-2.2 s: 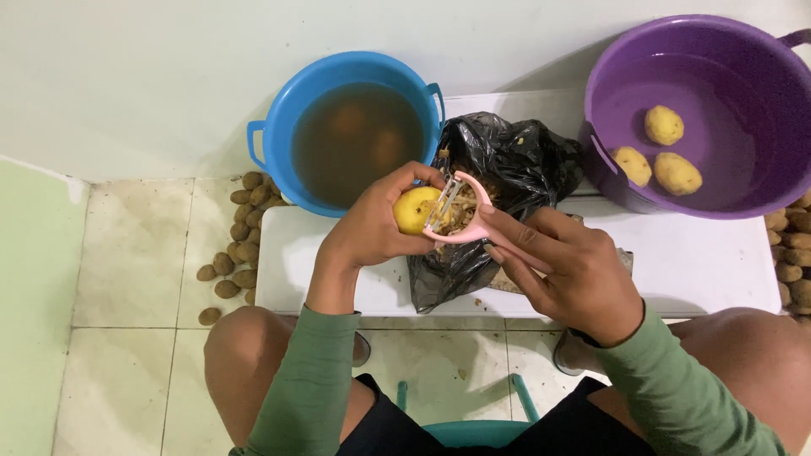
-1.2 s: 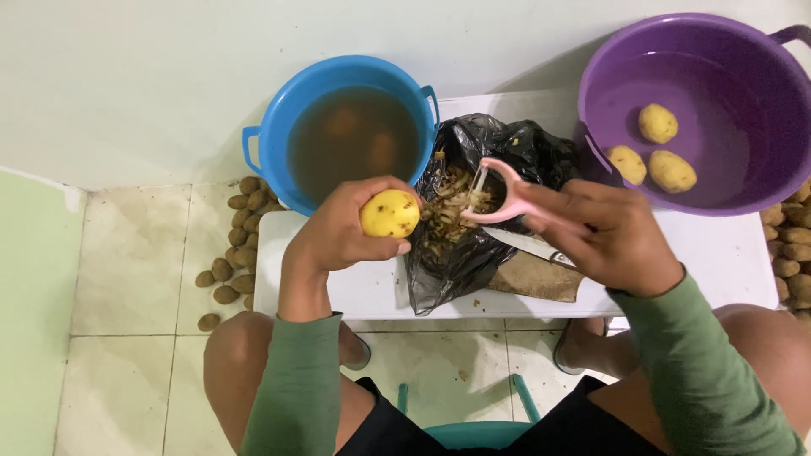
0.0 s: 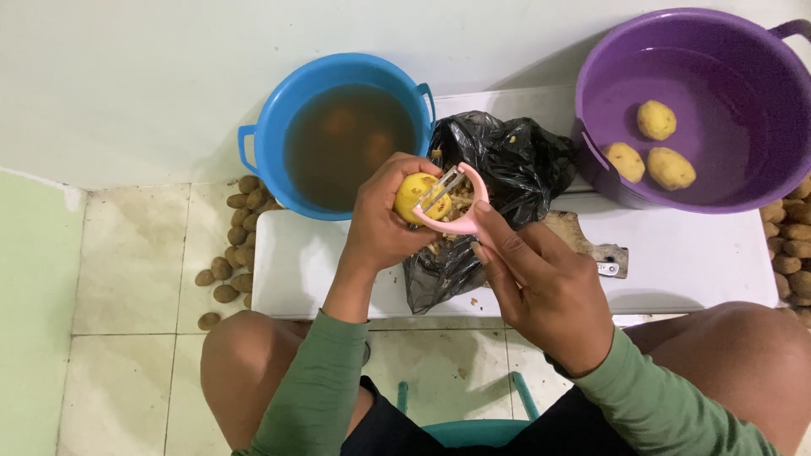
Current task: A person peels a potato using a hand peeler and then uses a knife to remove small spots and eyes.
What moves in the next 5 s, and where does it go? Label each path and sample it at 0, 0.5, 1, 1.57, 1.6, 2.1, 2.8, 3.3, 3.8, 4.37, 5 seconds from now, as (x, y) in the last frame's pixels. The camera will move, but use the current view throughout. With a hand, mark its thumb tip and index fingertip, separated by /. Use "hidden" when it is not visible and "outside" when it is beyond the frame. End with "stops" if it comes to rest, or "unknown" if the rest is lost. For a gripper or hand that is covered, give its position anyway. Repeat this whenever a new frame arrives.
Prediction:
peeled yellow potato: (421, 199) (410, 187) (408, 183) (414, 201) (414, 201) (372, 174) (414, 211) (405, 218) (388, 195) (393, 198) (412, 207)
pink Y-shaped peeler: (471, 215) (470, 219) (476, 209) (470, 216) (470, 216) (485, 210) (474, 218) (476, 225) (506, 195) (489, 206) (488, 194)
left hand: (449, 223)/(436, 175) (445, 210)/(426, 166) (435, 207)/(414, 155) (445, 230)/(438, 180) (444, 231)/(438, 179) (403, 189)/(388, 153) (421, 233)/(440, 204) (414, 250)/(434, 214) (408, 223)/(415, 180) (413, 224)/(409, 173) (422, 240)/(417, 182)
right hand: (486, 251)/(482, 210) (483, 254)/(481, 215) (491, 241)/(487, 204) (487, 248)/(481, 207) (488, 248)/(481, 207) (505, 241)/(503, 201) (492, 247)/(489, 204) (502, 254)/(485, 210) (527, 220)/(514, 177) (498, 220)/(496, 195) (502, 206)/(485, 179)

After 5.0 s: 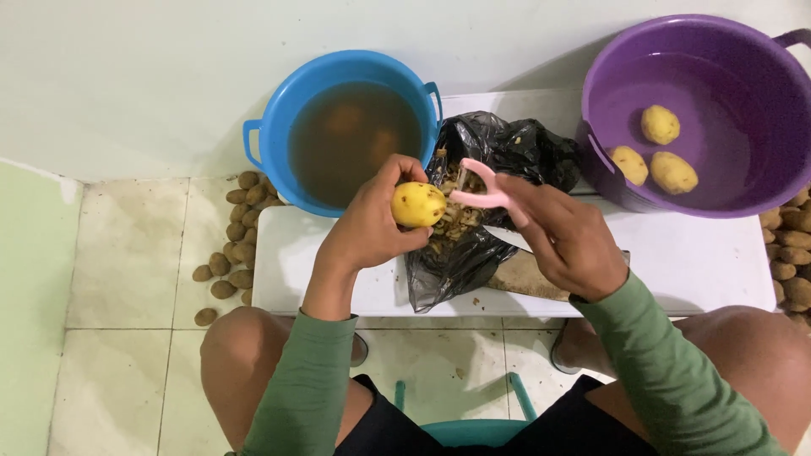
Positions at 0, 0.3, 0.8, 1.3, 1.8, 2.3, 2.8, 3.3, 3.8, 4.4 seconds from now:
peeled yellow potato: (418, 205) (428, 209) (426, 210) (422, 210) (417, 209) (402, 194) (418, 198) stops
pink Y-shaped peeler: (495, 194) (478, 215) (477, 221) (473, 224) (478, 225) (489, 216) (489, 212) stops
left hand: (428, 239)/(424, 180) (434, 243)/(431, 183) (434, 240)/(427, 170) (446, 248)/(430, 173) (438, 245)/(425, 174) (421, 224)/(415, 171) (437, 227)/(438, 171) (445, 235)/(442, 173) stops
right hand: (509, 206)/(493, 179) (505, 230)/(478, 205) (506, 235)/(476, 211) (506, 240)/(478, 217) (510, 243)/(483, 218) (521, 235)/(496, 211) (517, 230)/(495, 204) (504, 232)/(485, 201) (503, 233)/(482, 202) (508, 232)/(489, 199)

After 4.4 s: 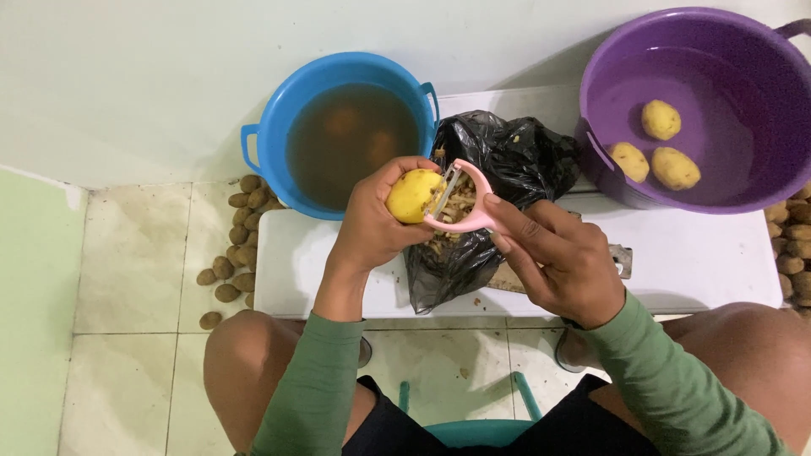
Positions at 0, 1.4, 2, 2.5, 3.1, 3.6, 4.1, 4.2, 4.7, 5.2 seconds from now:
peeled yellow potato: (416, 196) (417, 250) (425, 223) (407, 199) (430, 195) (439, 199) (431, 192) (434, 190) (437, 195) (445, 205)
pink Y-shaped peeler: (480, 212) (492, 257) (504, 205) (488, 198) (508, 176) (491, 197) (501, 193) (495, 197) (498, 206) (506, 199)
left hand: (445, 231)/(436, 171) (405, 285)/(436, 260) (440, 258)/(446, 209) (428, 229)/(421, 177) (447, 226)/(442, 167) (451, 227)/(445, 175) (443, 213)/(438, 161) (445, 213)/(443, 162) (435, 206)/(455, 168) (446, 231)/(459, 182)
right hand: (505, 232)/(485, 201) (520, 260)/(490, 242) (529, 218)/(511, 194) (500, 216)/(491, 189) (517, 196)/(518, 165) (503, 214)/(500, 184) (515, 209)/(511, 178) (509, 215)/(507, 186) (512, 223)/(506, 190) (524, 211)/(512, 181)

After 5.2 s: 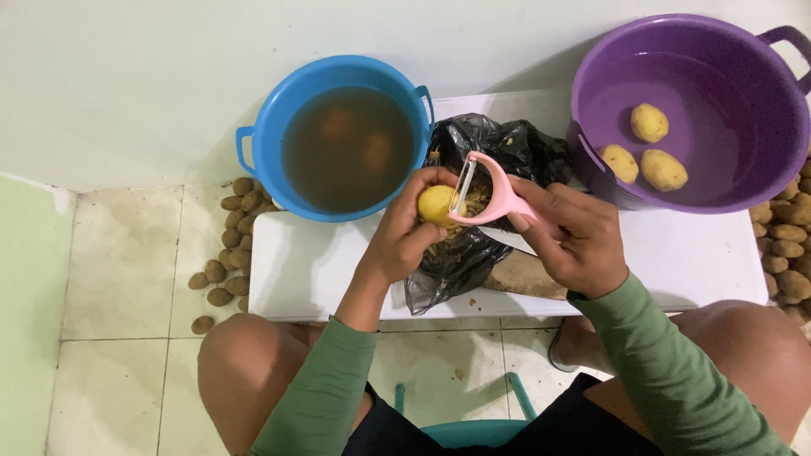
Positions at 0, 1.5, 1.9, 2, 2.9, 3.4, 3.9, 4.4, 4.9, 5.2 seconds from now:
peeled yellow potato: (441, 205) (444, 205) (442, 203) (442, 202) (408, 186) (420, 202) (408, 187) (413, 184) stops
pink Y-shaped peeler: (501, 199) (488, 204) (493, 203) (494, 202) (545, 215) (532, 217) stops
small kitchen knife: (511, 241) (511, 241) (511, 241) (511, 241) (511, 241) (511, 241) (513, 260) hidden (480, 200) (491, 204)
left hand: (442, 232)/(454, 183) (457, 221)/(446, 185) (458, 220)/(446, 183) (459, 219)/(446, 183) (424, 184)/(421, 159) (405, 181)/(433, 170) (405, 179)/(408, 158) (430, 207)/(415, 147) (409, 181)/(416, 149) (411, 182)/(416, 149)
right hand: (518, 211)/(506, 182) (507, 218)/(495, 191) (511, 216)/(497, 188) (512, 216)/(499, 189) (552, 225)/(557, 218) (547, 247)/(553, 228) (548, 251)/(552, 238) (540, 248)/(526, 206) (525, 247)/(507, 207) (529, 247)/(506, 210)

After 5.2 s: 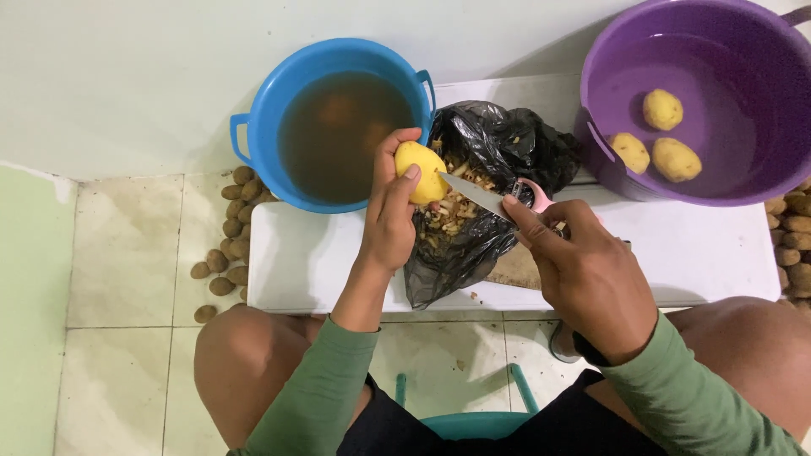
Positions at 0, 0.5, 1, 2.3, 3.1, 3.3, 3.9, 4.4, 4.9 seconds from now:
peeled yellow potato: (421, 172) (427, 177) (426, 174) (421, 174) (424, 176) (427, 178) (429, 181) (398, 165) (403, 168)
small kitchen knife: (497, 205) (504, 213) (506, 187) (502, 203) (515, 185) (501, 204) (508, 199) (483, 213) (488, 214)
left hand: (412, 172)/(418, 137) (419, 175)/(427, 142) (421, 176)/(413, 142) (415, 180)/(408, 145) (417, 180)/(409, 146) (414, 178)/(408, 143) (414, 174)/(415, 140) (386, 153)/(379, 133) (396, 157)/(381, 142)
right hand: (535, 240)/(512, 202) (543, 247)/(510, 206) (517, 230)/(512, 192) (511, 239)/(499, 201) (519, 226)/(515, 185) (517, 232)/(497, 203) (523, 222)/(504, 196) (518, 239)/(495, 208) (516, 238)/(496, 209)

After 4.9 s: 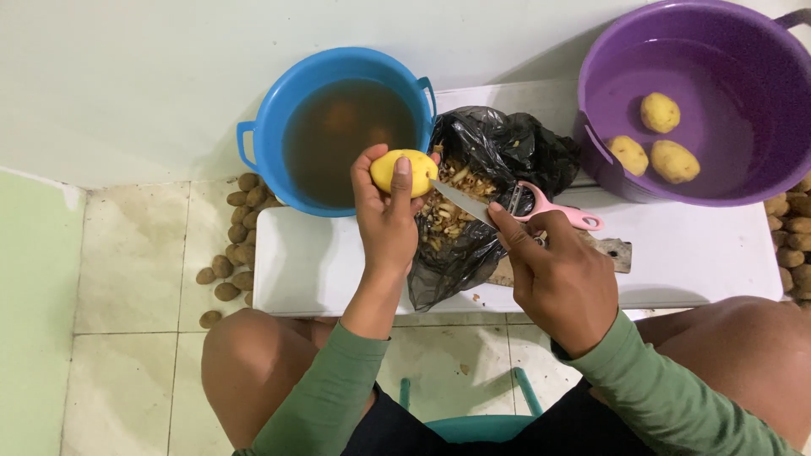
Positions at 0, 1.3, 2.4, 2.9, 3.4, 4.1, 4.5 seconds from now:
peeled yellow potato: (404, 172) (412, 177) (434, 192) (437, 191) (441, 205) (430, 195) (417, 185)
small kitchen knife: (484, 213) (484, 209) (476, 209) (479, 201) (471, 211) (503, 185) (494, 214)
left hand: (398, 162)/(383, 148) (415, 170)/(397, 160) (409, 185)/(419, 171) (415, 187)/(424, 172) (419, 196)/(449, 178) (444, 207)/(435, 168) (432, 200)/(422, 159)
right hand: (515, 240)/(495, 212) (514, 241)/(492, 206) (507, 242)/(486, 207) (497, 230)/(486, 201) (507, 236)/(480, 204) (515, 207)/(505, 186) (513, 226)/(496, 203)

